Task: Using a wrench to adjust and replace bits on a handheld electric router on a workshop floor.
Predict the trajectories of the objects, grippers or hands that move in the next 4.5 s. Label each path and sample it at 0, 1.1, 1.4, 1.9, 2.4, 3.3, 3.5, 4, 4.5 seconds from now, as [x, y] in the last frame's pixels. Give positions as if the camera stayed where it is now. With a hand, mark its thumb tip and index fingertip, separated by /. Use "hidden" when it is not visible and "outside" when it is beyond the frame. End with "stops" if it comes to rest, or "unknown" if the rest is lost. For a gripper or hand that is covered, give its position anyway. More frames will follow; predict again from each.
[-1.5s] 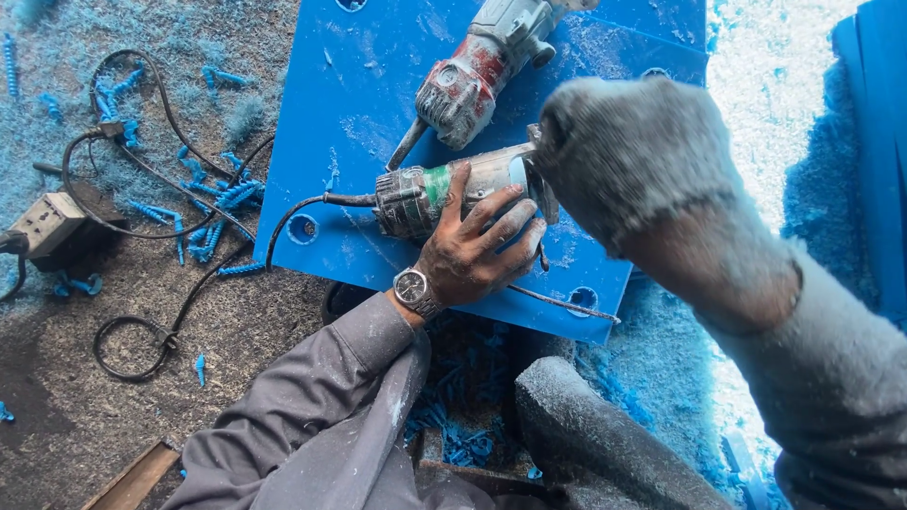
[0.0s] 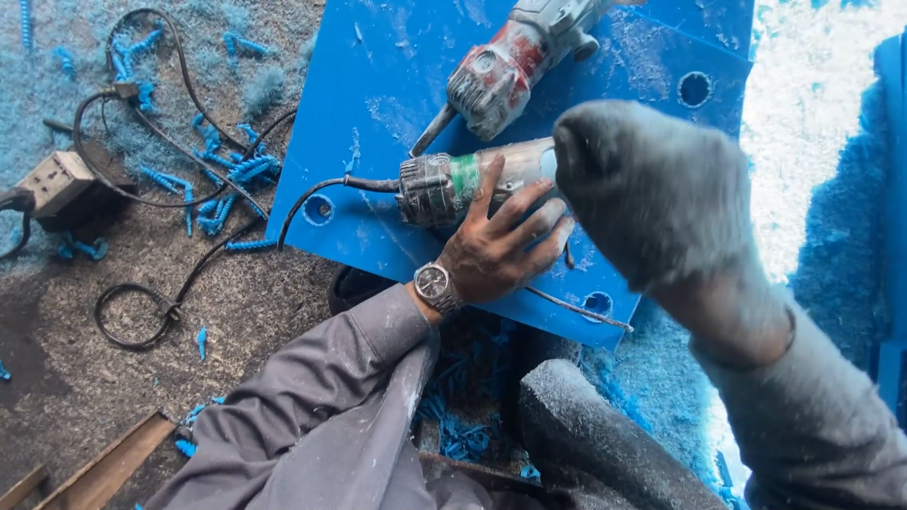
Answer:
grey router with green band: [482, 181] [485, 178] [487, 178] [491, 183] [505, 190] [525, 192] [523, 182] [520, 188] [514, 177]
large black wrench: hidden [581, 118] [568, 158] [570, 194] [587, 213] [596, 240] [590, 222] [582, 213] [586, 192]
small thin wrench: [567, 252] [563, 255] [571, 253] [573, 257] [580, 234] [602, 234] stops
left hand: [555, 252]/[560, 232] [560, 248]/[563, 239] [560, 256]/[563, 245] [557, 255]/[563, 249] [550, 264]/[559, 247] [551, 242]/[538, 153] [549, 232]/[527, 149] [545, 242]/[522, 150] [551, 226]/[517, 153]
right hand: [564, 155]/[577, 146] [573, 107]/[581, 119] [577, 144]/[583, 153] [580, 209]/[579, 190] [582, 258]/[585, 226] [599, 268]/[608, 274] [588, 261]/[602, 278] [585, 254]/[597, 269] [600, 226]/[622, 245]

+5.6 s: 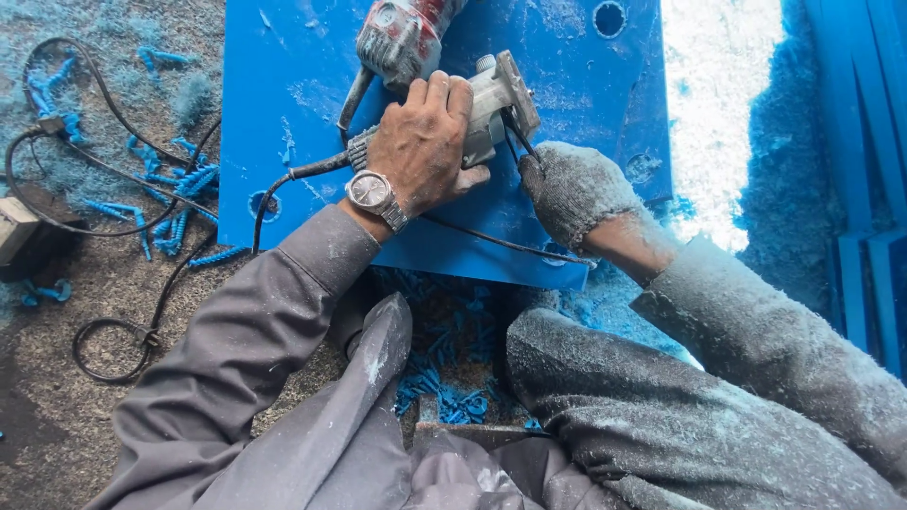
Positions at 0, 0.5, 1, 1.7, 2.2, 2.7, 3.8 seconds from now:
grey router with green band: [453, 123] [452, 114] [423, 120] stops
large black wrench: [523, 140] [522, 145] [523, 180] [530, 152] [517, 134] [510, 128] [533, 178]
small thin wrench: [512, 147] [512, 147] [512, 147] [516, 178] [508, 157] [502, 153] [486, 139]
left hand: [483, 169]/[456, 89] [484, 164]/[452, 87] [506, 204]/[488, 171] [521, 175]/[528, 188] [522, 180]/[522, 184] [520, 174]/[521, 180] [504, 167]/[498, 169]
right hand: [526, 166]/[539, 177] [520, 160]/[541, 175] [525, 211]/[542, 226] [554, 169]/[552, 151] [534, 183]/[525, 155] [524, 162]/[521, 140] [555, 196]/[556, 176]

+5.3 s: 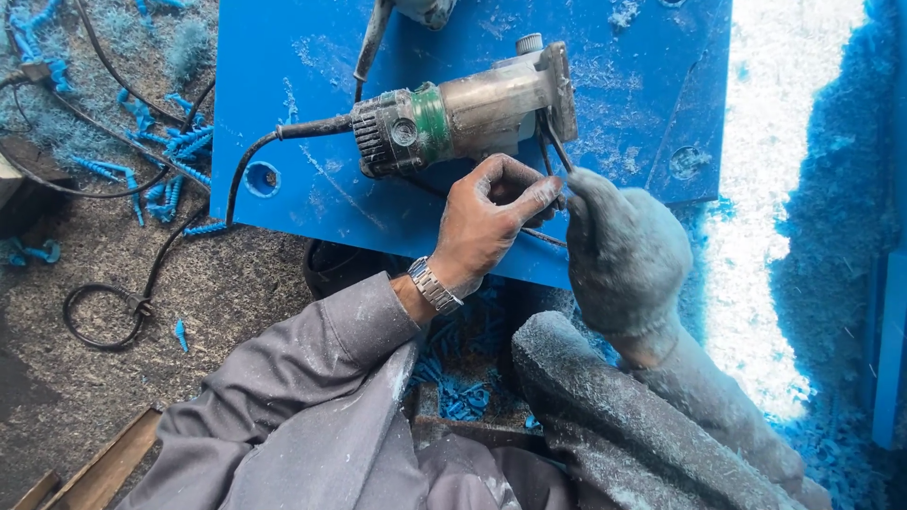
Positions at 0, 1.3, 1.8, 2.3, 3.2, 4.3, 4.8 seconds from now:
large black wrench: [560, 152] [560, 159] [560, 158] [561, 156] [533, 183] stops
small thin wrench: [546, 160] [545, 162] [544, 162] [542, 160] [553, 184] [542, 184] [537, 170]
left hand: [553, 191]/[542, 189] [553, 191]/[543, 191] [551, 191]/[541, 193] [549, 191]/[540, 191] [553, 205]/[543, 208] [471, 170]/[439, 95] [499, 179]/[502, 89]
right hand: [569, 203]/[574, 181] [575, 216]/[582, 184] [575, 213]/[581, 180] [576, 212]/[583, 177] [585, 120]/[585, 80] [675, 117]/[676, 97] [559, 200]/[537, 196]

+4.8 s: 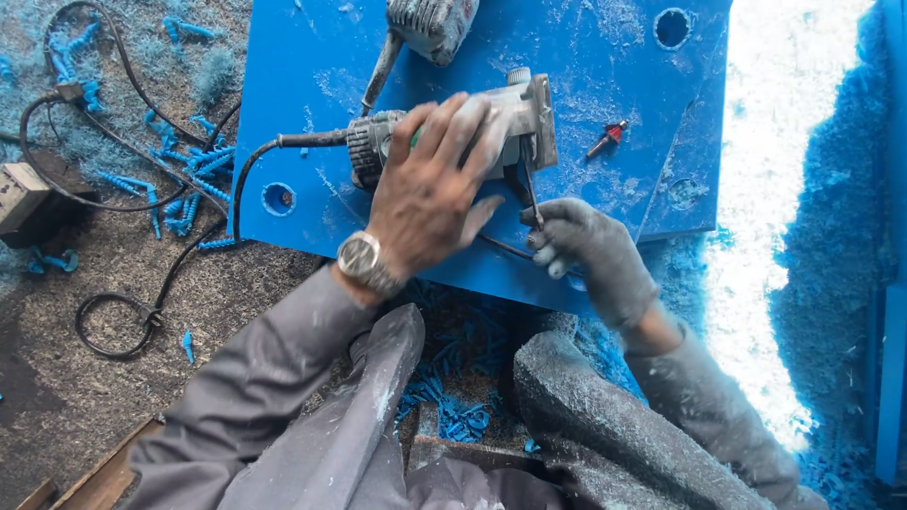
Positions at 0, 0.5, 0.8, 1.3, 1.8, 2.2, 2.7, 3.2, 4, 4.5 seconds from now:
grey router with green band: [453, 139] [461, 147] [454, 139] [453, 150] [337, 137] [119, 285] [164, 292] [167, 301] stops
grey router with red body: [432, 24] [432, 24] [432, 24] [432, 24] [432, 24] [432, 24] [432, 24] [432, 24] [426, 98] [453, 167]
small thin wrench: [531, 193] [536, 181] [534, 183] [619, 175] [603, 185] [590, 188] [583, 193] [600, 193] [620, 197] [595, 215]
left hand: [497, 200]/[501, 118] [485, 167]/[494, 80] [475, 177]/[495, 94] [481, 190]/[477, 109] [384, 210]/[340, 136] [160, 273]/[107, 286] [198, 270]/[132, 277] [347, 137]/[304, 95] [398, 198]/[375, 116] [435, 245]/[401, 172]
right hand: [552, 221]/[533, 217] [540, 194]/[532, 237] [546, 203]/[541, 245] [639, 214]/[619, 266] [604, 225]/[587, 253] [598, 229]/[584, 255] [593, 230]/[582, 257] [586, 231]/[567, 247] [608, 239]/[597, 222] [595, 252]/[581, 246]

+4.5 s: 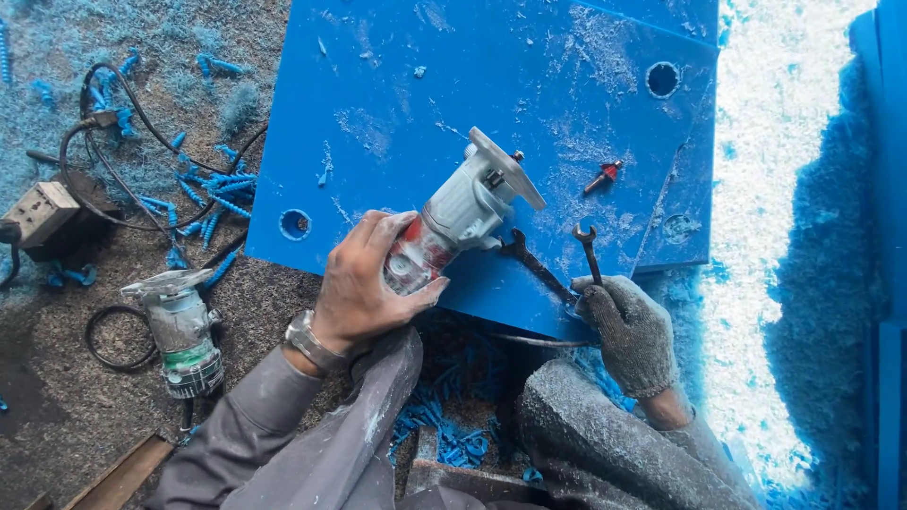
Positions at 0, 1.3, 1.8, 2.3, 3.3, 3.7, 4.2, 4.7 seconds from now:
grey router with red body: [456, 215] [487, 223] [490, 220] [519, 223] [514, 232] [516, 231] [516, 231] [511, 226]
small thin wrench: [590, 256] [580, 169] [598, 224] [589, 287] [572, 257] [562, 252] [556, 250] [554, 255]
left hand: [439, 279]/[410, 212] [437, 278]/[433, 199] [418, 279]/[424, 205] [461, 279]/[474, 209] [462, 267]/[464, 224] [464, 268]/[465, 225] [462, 262]/[466, 230] [456, 264]/[460, 227]
right hand: [591, 290]/[578, 283] [599, 209]/[601, 203] [610, 261]/[607, 248] [617, 308]/[625, 324] [568, 272]/[582, 291] [555, 266]/[580, 295] [549, 263]/[574, 292] [546, 264]/[572, 300]

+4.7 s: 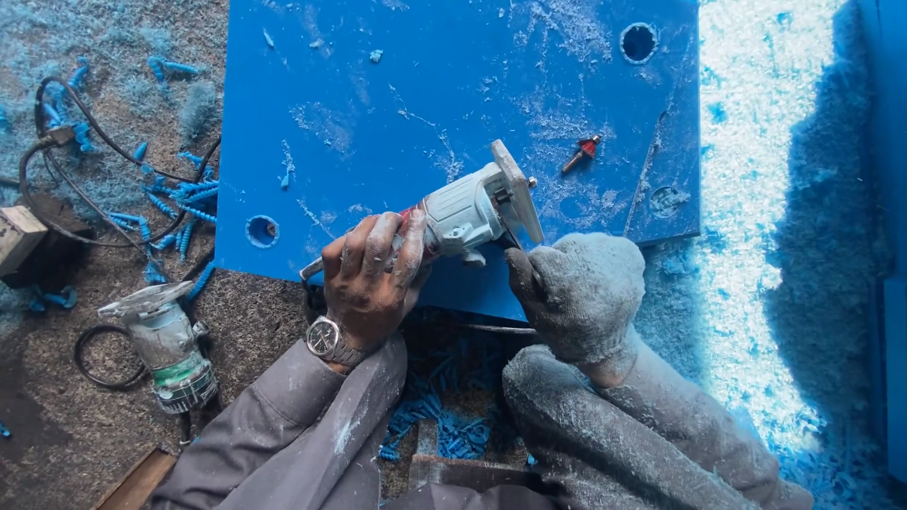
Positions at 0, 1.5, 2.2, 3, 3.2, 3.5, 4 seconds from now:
small thin wrench: [513, 241] [535, 249] [510, 227] [512, 243] [526, 247] [521, 238] [521, 228]
left hand: [421, 254]/[417, 217] [413, 260]/[403, 206] [424, 277]/[404, 211] [416, 269]/[397, 207] stops
right hand: [505, 251]/[536, 286] [573, 260]/[574, 277] [506, 239]/[526, 254] [514, 269]/[536, 290] [529, 274]/[545, 297] [516, 246]/[537, 270] [522, 244]/[537, 257]

